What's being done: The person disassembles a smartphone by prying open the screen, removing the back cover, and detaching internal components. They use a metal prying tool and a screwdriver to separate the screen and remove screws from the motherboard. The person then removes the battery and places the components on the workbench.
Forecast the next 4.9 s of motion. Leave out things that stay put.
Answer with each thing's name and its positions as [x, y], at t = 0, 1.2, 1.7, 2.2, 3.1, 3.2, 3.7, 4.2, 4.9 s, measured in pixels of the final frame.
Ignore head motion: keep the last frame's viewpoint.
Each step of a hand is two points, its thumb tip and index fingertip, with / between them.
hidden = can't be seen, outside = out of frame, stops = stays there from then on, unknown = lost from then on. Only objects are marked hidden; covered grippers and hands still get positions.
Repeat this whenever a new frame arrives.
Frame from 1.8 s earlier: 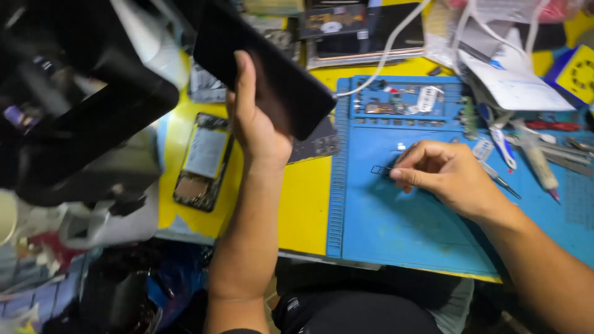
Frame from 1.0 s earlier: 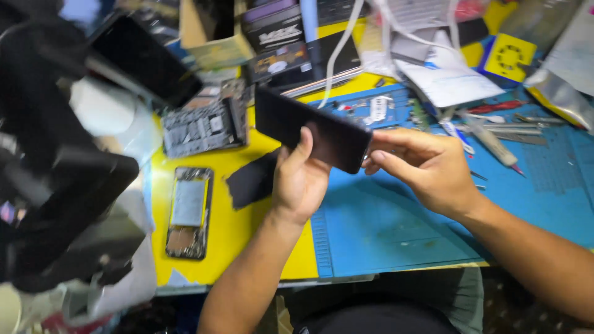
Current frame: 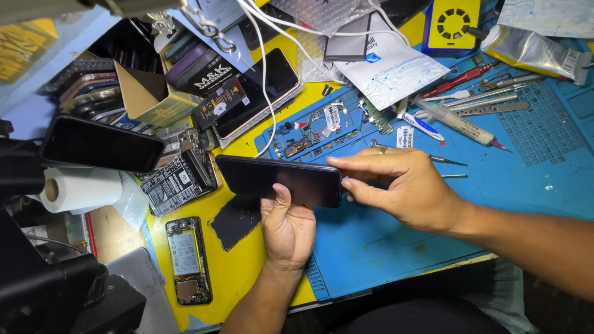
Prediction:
black smartphone: [280, 181] [274, 179] [276, 192] [282, 192] [329, 211] [329, 210] [317, 208] [316, 215] [335, 229]
left hand: [277, 182]/[274, 161] [279, 187]/[278, 170] [257, 185]/[265, 178] [277, 181]/[271, 165] [344, 198]/[335, 184] [345, 201]/[333, 185] [342, 224]/[306, 197] [334, 228]/[304, 202] [351, 246]/[318, 219]
right hand: [346, 183]/[332, 161] [344, 195]/[329, 185] [338, 210]/[328, 208] [338, 210]/[324, 208] [352, 187]/[340, 170] [355, 184]/[345, 174] [353, 200]/[351, 203] [353, 212]/[343, 210] [358, 215]/[333, 211]

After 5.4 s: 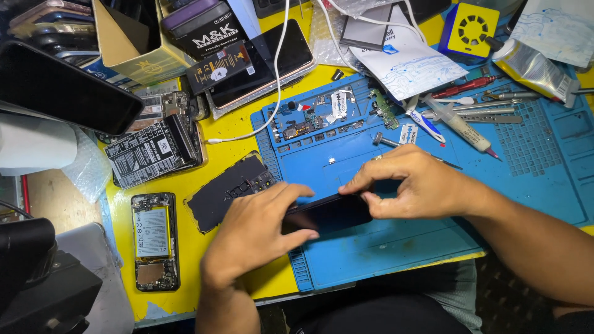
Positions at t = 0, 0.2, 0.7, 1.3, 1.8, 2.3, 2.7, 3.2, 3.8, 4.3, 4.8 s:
black smartphone: [327, 213] [324, 205] [308, 183] [305, 177] [302, 188] [315, 198] [318, 206] [323, 211] [331, 222] [332, 228] [331, 227]
left hand: [315, 236]/[310, 197] [302, 222]/[301, 202] [290, 179]/[284, 164] [291, 167]/[281, 154] [293, 185]/[287, 170] [308, 201]/[309, 189] [312, 209]/[314, 200] [320, 216]/[323, 209] [328, 227]/[332, 221] [332, 232]/[336, 227] [337, 236]/[332, 226]
right hand: [364, 198]/[344, 193] [370, 186]/[353, 180] [384, 166]/[371, 153] [383, 162]/[374, 149] [376, 178]/[367, 175] [383, 195]/[356, 192] [378, 199]/[363, 200] [371, 202]/[354, 201] [362, 215]/[363, 218] [349, 221]/[360, 221] [350, 222]/[335, 217]

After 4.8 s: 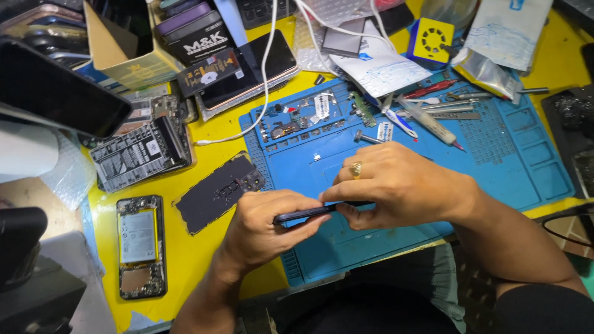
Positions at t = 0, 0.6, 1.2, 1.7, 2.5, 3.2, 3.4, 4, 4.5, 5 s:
black smartphone: [321, 211] [336, 195] [338, 204] [332, 205] [320, 211] [322, 210] [322, 214] [306, 136] [299, 142] [301, 153]
dark plastic phone frame: hidden hidden hidden hidden hidden [338, 198] [336, 199] [311, 138] [307, 144] [310, 154]
left hand: [327, 219]/[322, 210] [336, 200]/[336, 195] [338, 209]/[337, 209] [335, 209]/[330, 211] [336, 216]/[318, 221] [320, 221]/[317, 211] [320, 234]/[320, 217] [335, 173]/[265, 100] [322, 181]/[276, 101] [315, 198]/[303, 121]
right hand: [338, 205]/[324, 200] [347, 193]/[349, 197] [339, 199]/[333, 203] [331, 199]/[332, 207] [311, 211]/[354, 203] [330, 225]/[325, 200] [368, 227]/[322, 200] [327, 183]/[315, 135] [326, 204]/[309, 144] [329, 220]/[315, 157]

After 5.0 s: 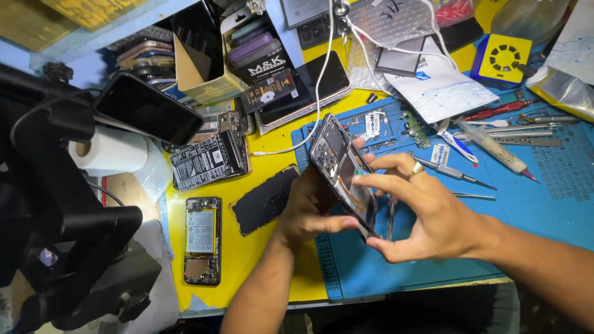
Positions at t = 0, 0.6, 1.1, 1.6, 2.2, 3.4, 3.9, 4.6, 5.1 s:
black smartphone: [345, 176] [355, 233] [364, 240] [370, 236] [375, 178] [372, 176] [376, 178] [390, 187] [397, 191]
dark plastic phone frame: [355, 178] [357, 237] [365, 244] [371, 241] [390, 168] [383, 160] [387, 167] [403, 179] [410, 185]
left hand: [355, 222]/[350, 146] [324, 262]/[389, 204] [329, 268]/[398, 211] [339, 267]/[397, 200] [397, 211]/[340, 142] [381, 194]/[338, 152] [358, 182]/[348, 158] [356, 187]/[373, 170] [364, 191]/[378, 171]
right hand: [369, 243]/[358, 181] [432, 210]/[421, 171] [434, 200]/[423, 168] [434, 184]/[425, 166] [404, 184]/[408, 144] [412, 170]/[410, 157] [417, 181]/[401, 159] [432, 205]/[402, 155] [427, 196]/[403, 169]

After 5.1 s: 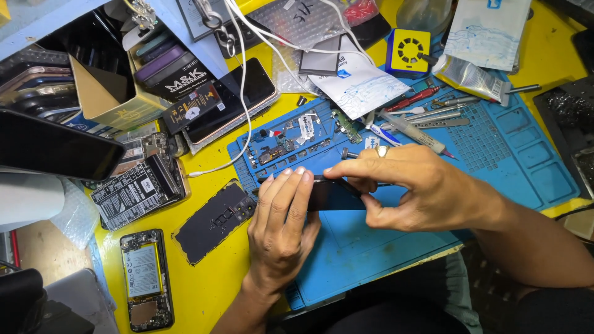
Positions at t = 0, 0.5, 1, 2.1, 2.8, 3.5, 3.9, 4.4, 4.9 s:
black smartphone: [329, 194] [324, 194] [302, 201] [314, 250] [333, 229] [331, 226] [323, 229] stops
dark plastic phone frame: [340, 186] [334, 184] [313, 204] [317, 252] [338, 232] [334, 230] [328, 233] stops
left hand: [302, 198]/[309, 177] [313, 200]/[304, 176] [321, 238]/[268, 147] [271, 267]/[353, 210] [312, 253]/[329, 181] [303, 244]/[348, 197] [292, 238]/[355, 208] [293, 232]/[356, 212] [292, 233]/[353, 214]
right hand: [356, 194]/[327, 173] [351, 199]/[329, 166] [329, 242]/[304, 176] [357, 207]/[341, 165] [337, 196]/[329, 173] [332, 188]/[330, 175] [334, 185]/[336, 171] [335, 181]/[338, 173] [337, 185]/[343, 174]

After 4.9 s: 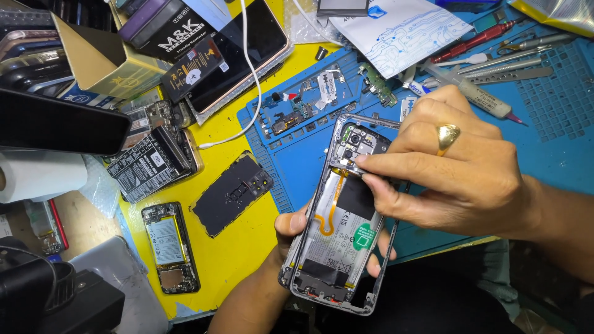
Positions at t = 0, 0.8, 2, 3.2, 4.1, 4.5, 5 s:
black smartphone: [340, 215] [336, 200] [360, 243] [352, 245] [354, 245] stops
dark plastic phone frame: [348, 218] [340, 204] [361, 246] [350, 214] [355, 221] [355, 222] [346, 206]
left hand: [304, 221]/[378, 196] [310, 192]/[377, 196] [327, 268]/[306, 228] [308, 230]/[304, 228] [306, 232]/[308, 233] [307, 231]/[307, 232] [309, 228]/[307, 224]
right hand: [357, 173]/[365, 160] [354, 173]/[352, 152] [401, 259]/[364, 206] [407, 192]/[427, 197] [374, 209]/[381, 221] [400, 210]/[408, 222] [592, 183]/[588, 210]

